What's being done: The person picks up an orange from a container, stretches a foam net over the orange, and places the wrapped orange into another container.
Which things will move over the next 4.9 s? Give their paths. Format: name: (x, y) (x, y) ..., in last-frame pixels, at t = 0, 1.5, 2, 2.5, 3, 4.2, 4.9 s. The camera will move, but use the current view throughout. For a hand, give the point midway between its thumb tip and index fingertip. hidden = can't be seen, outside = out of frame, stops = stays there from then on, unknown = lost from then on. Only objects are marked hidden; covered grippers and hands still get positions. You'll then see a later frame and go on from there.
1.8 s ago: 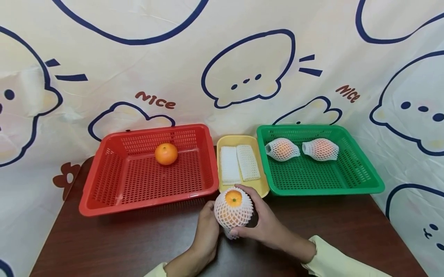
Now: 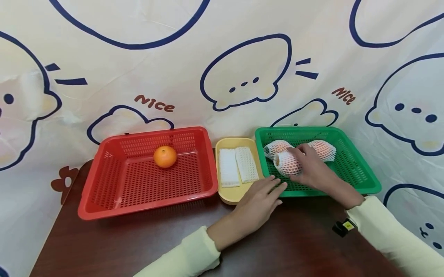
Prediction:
orange wrapped in white foam net: (289, 162) (286, 172) stops
orange: (165, 157) (165, 157) (165, 157) (165, 157) (162, 158) (189, 156) (227, 189)
left hand: (280, 193) (262, 191) (156, 196) (110, 205) (110, 203) (142, 184) (220, 190)
right hand: (284, 163) (278, 165) (224, 146) (162, 149) (154, 159) (180, 155) (220, 188)

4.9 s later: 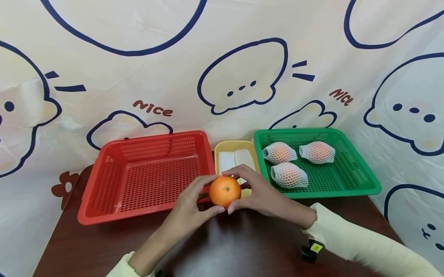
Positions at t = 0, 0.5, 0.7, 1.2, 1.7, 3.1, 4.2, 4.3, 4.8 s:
orange: (225, 192) (234, 219) (236, 226) (236, 233) stops
white foam net sleeve: (227, 162) (227, 162) (227, 162) (227, 162) (227, 162) (224, 171) (230, 164) (233, 164) (239, 177)
left hand: (218, 193) (229, 219) (231, 226) (231, 231) stops
right hand: (218, 191) (231, 219) (232, 226) (230, 233) (228, 219) (220, 166) (227, 159) (229, 160) (236, 175)

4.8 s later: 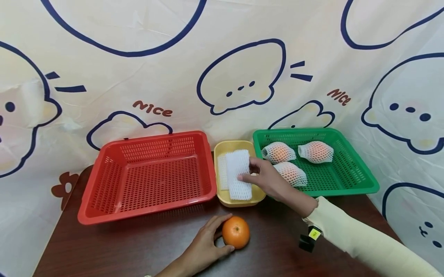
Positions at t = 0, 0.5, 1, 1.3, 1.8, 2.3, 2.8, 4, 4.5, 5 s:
white foam net sleeve: (239, 175) (240, 186) (233, 198) (229, 198) (231, 203) (232, 204) (227, 194) (236, 197) (235, 205) (234, 218)
left hand: (230, 231) (221, 208) (221, 192) (219, 191) (222, 195) (222, 195) (212, 182) (220, 203) (211, 193) (216, 211)
right hand: (235, 174) (235, 182) (227, 193) (232, 183) (226, 206) (225, 205) (224, 198) (230, 185) unknown

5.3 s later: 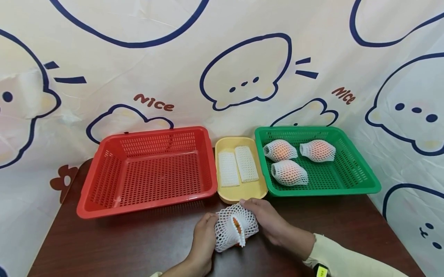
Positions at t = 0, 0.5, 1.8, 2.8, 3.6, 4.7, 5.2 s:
orange: (236, 229) (236, 229) (234, 222) (233, 219) (227, 212) (240, 201) (312, 157)
white foam net sleeve: (235, 227) (235, 231) (234, 225) (233, 220) (227, 215) (240, 202) (312, 157)
left hand: (215, 218) (215, 221) (215, 214) (218, 208) (215, 204) (228, 197) (256, 200)
right hand: (235, 205) (238, 211) (235, 202) (234, 198) (224, 209) (239, 196) (306, 160)

